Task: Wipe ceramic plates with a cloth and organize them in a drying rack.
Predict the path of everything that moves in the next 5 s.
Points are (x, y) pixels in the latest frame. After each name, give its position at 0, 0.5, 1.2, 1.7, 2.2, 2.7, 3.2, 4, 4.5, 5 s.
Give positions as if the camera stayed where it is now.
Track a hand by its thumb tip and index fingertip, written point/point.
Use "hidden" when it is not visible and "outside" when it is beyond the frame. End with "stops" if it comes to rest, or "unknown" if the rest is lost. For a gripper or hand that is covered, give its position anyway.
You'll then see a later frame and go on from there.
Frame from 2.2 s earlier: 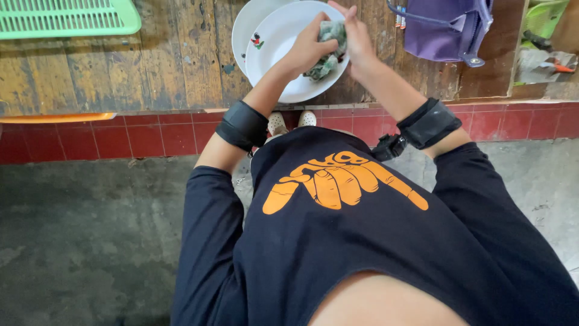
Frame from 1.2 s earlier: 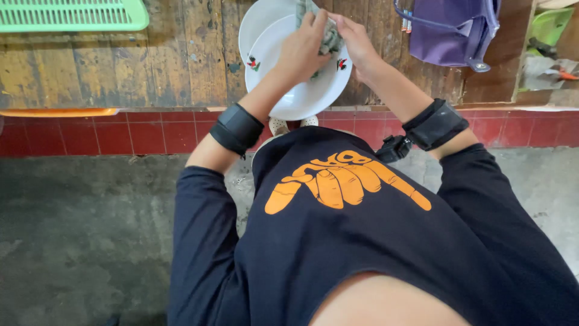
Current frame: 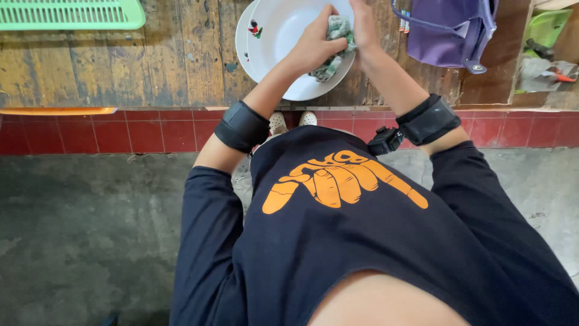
white ceramic plate with rooster print: (301, 45) (300, 49) (310, 53) (310, 62) (310, 53) (307, 57) (318, 50) (320, 64) (325, 73) (333, 44)
green checked cloth: (334, 49) (331, 52) (260, 41) (341, 76) (303, 30) (342, 52) (290, 84) (306, 20) (321, 34) (287, 26)
left hand: (347, 42)/(339, 20) (343, 54)/(340, 32) (289, 65)/(289, 27) (345, 75)/(356, 52) (320, 44)/(307, 9) (348, 58)/(345, 27) (301, 78)/(294, 65) (310, 43)/(305, 7) (322, 47)/(329, 6) (295, 33)/(285, 10)
right hand: outside/(340, 4) (348, 5)/(330, 13) (338, 7)/(334, 24) (346, 14)/(337, 30) (344, 14)/(335, 28) (354, 7)/(341, 26) outside/(351, 21) (351, 26)/(346, 36) (344, 42)/(339, 30) (359, 7)/outside

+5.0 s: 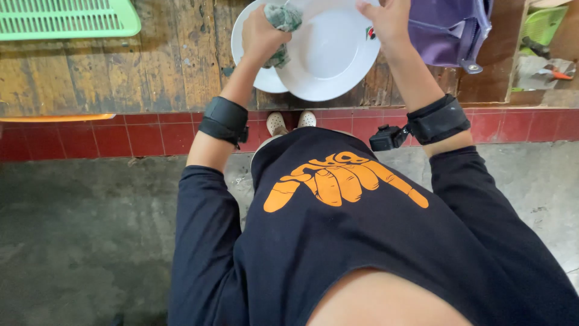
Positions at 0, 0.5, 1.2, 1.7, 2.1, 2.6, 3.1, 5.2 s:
white ceramic plate with rooster print: (327, 45) (301, 12) (292, 16) (296, 78) (299, 49) (292, 30) (288, 34) (279, 37)
green checked cloth: (281, 29) (276, 47) (259, 53) (289, 33) (311, 50) (291, 42) (289, 68) (313, 16)
left hand: (289, 35)/(279, 14) (281, 37)/(278, 38) (264, 43)/(257, 41) (280, 45)/(277, 11) (310, 85)/(312, 37) (244, 25)/(250, 14) (234, 15)/outside (232, 13)/outside

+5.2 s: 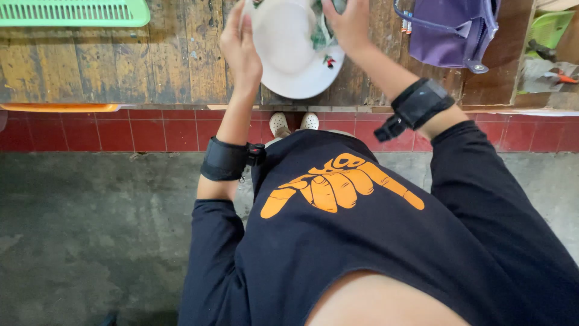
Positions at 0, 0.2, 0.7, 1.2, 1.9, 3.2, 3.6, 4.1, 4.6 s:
white ceramic plate with rooster print: (294, 41) (286, 24) (295, 28) (304, 72) (284, 25) (211, 59) (213, 69) (260, 73) (329, 73)
green checked cloth: (326, 20) (326, 34) (319, 53) (302, 28) (299, 56) (271, 35) (268, 33) hidden hidden
left hand: (248, 16)/(245, 0) (238, 9)/outside (251, 18)/outside (279, 40)/(280, 23) (240, 8)/outside (158, 70)/(163, 63) (163, 75)/(169, 69) (205, 69)/(205, 52) (292, 131)/(255, 31)
right hand: (318, 3)/outside (319, 23)/(332, 16) (317, 35)/(317, 37) (300, 36)/(303, 13) (295, 36)/(288, 39) (279, 50)/(267, 20) (284, 58)/(268, 39) (322, 100)/(313, 25) (373, 138)/(392, 32)

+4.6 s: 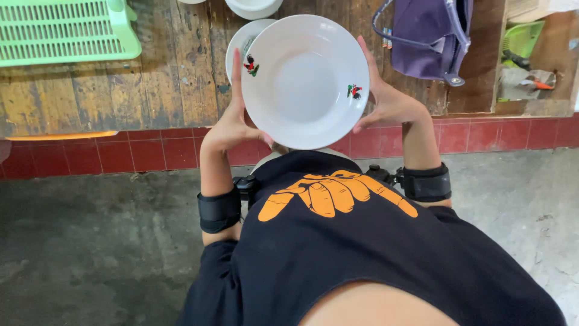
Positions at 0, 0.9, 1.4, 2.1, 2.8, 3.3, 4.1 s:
white ceramic plate with rooster print: (305, 81) (311, 103) (314, 108) (283, 108) (286, 104) (274, 98) (230, 83)
left hand: (275, 140)/(232, 49) (288, 161)/(245, 80) (294, 168)/(247, 81) (259, 168)/(211, 77) (270, 168)/(213, 82) (257, 167)/(203, 81) (220, 153)/(155, 72)
right hand: (355, 139)/(363, 37) (361, 148)/(359, 54) (366, 151)/(358, 58) (332, 157)/(326, 65) (339, 150)/(330, 52) (331, 149)/(324, 46) (294, 134)/(279, 33)

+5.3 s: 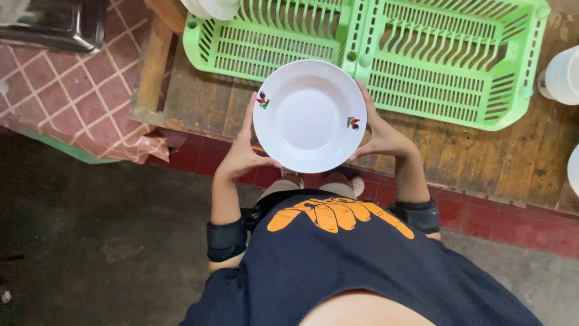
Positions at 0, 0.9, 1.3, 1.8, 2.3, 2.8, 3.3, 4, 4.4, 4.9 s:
white ceramic plate with rooster print: (309, 116) (308, 104) (295, 86) (300, 16) outside outside outside stops
left hand: (283, 167)/(255, 91) (286, 154)/(256, 87) (269, 138)/(241, 72) (276, 81)/(268, 44) (282, 52)/(286, 39) (260, 35)/(282, 35) (270, 49)/(275, 50) (264, 67)/(232, 28) (255, 65)/(232, 32) (284, 89)/(272, 55)
right hand: (352, 165)/(359, 80) (352, 145)/(354, 65) (336, 124)/(341, 46) (321, 19)/outside outside outside (332, 12)/outside (355, 88)/(366, 65) (341, 93)/(354, 65) (353, 104)/(371, 71)

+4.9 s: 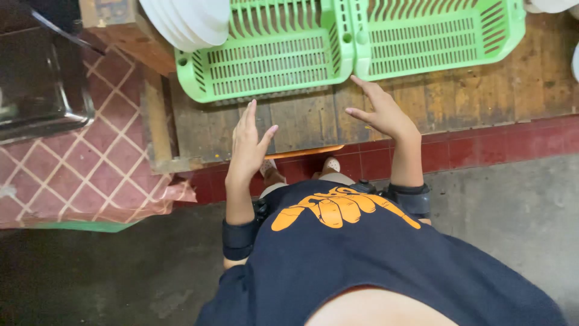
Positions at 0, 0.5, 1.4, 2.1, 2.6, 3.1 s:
left hand: (275, 124)/(252, 96) (317, 132)/(302, 103) (303, 123)/(288, 96) (329, 126)/(317, 102) (303, 144)/(288, 122) (298, 150)/(281, 131)
right hand: (347, 113)/(353, 75) (367, 126)/(373, 92) (362, 123)/(367, 89) (393, 127)/(403, 96) (352, 152)/(343, 121) (359, 149)/(356, 119)

